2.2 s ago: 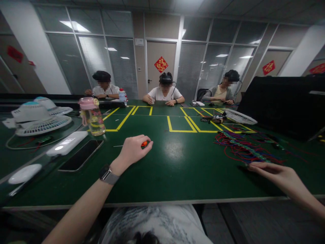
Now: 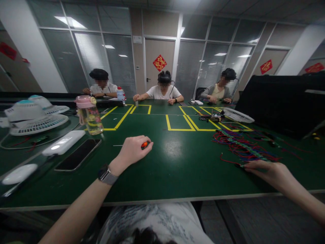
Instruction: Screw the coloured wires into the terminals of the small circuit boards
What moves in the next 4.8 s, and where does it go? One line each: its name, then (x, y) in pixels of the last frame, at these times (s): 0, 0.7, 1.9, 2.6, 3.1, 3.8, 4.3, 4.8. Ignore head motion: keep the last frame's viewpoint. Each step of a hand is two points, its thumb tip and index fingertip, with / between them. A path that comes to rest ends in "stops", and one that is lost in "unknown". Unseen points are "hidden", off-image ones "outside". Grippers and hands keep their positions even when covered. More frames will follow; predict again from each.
right hand: (247, 169)/(245, 168) (248, 171)/(244, 167) (249, 172)/(244, 168) (248, 171)/(244, 164) (245, 169)/(245, 169) (241, 166)/(245, 168) stops

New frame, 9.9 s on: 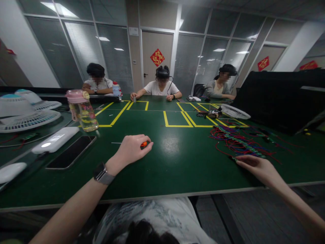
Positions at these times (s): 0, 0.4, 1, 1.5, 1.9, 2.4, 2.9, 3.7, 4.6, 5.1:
right hand: (236, 161)/(235, 159) (237, 162)/(238, 161) (237, 159)/(239, 162) (237, 158)/(238, 161) (238, 158)/(240, 160) (241, 158)/(242, 158) (242, 158)/(241, 156) (240, 161)/(240, 161) (238, 159)/(238, 161) (239, 163)/(238, 163)

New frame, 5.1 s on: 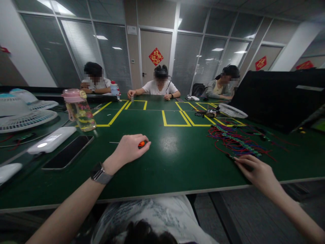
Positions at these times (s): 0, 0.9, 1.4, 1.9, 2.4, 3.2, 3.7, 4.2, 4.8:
small circuit board with red and blue wires: (234, 158) (268, 168) (263, 160) (260, 158) (258, 157) stops
small circuit board with red and blue wires: hidden hidden hidden hidden hidden hidden hidden (215, 125) (202, 126)
right hand: (237, 162)/(235, 162) (285, 183)/(265, 167) (273, 178)/(261, 159) (270, 173)/(260, 158) (272, 164)/(264, 156) (219, 126)/(215, 125) (218, 129)/(212, 127) (216, 128)/(210, 126) (201, 125)/(200, 126)

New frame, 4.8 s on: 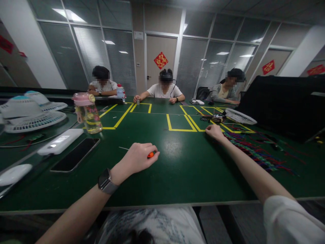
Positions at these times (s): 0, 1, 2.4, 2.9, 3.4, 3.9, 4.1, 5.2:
orange and black screwdriver: (145, 154) (145, 154) (151, 129) (152, 134) (154, 136) (154, 136) (153, 136) (162, 141)
small circuit board with red and blue wires: (208, 131) (210, 131) (164, 160) (161, 161) stops
left hand: (158, 153)/(156, 155) (158, 153)/(156, 155) (156, 124)/(158, 120) (149, 122)/(151, 121) (157, 127)/(153, 121) (156, 127)/(153, 122) (157, 127)/(154, 123) (170, 133)/(172, 131)
right hand: (207, 131)/(205, 132) (212, 132)/(209, 128) (165, 163)/(162, 160) stops

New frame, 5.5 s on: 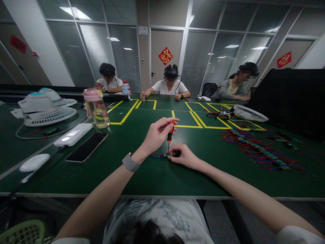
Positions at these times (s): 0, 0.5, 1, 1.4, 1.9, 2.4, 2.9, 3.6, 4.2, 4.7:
left hand: (174, 125)/(179, 123) (171, 124)/(175, 119) (170, 124)/(174, 118) (167, 121)/(174, 119) (167, 122)/(174, 117) (166, 122)/(173, 117) (167, 122)/(172, 115) (171, 126)/(174, 118) (172, 128)/(176, 119) (172, 127)/(177, 119)

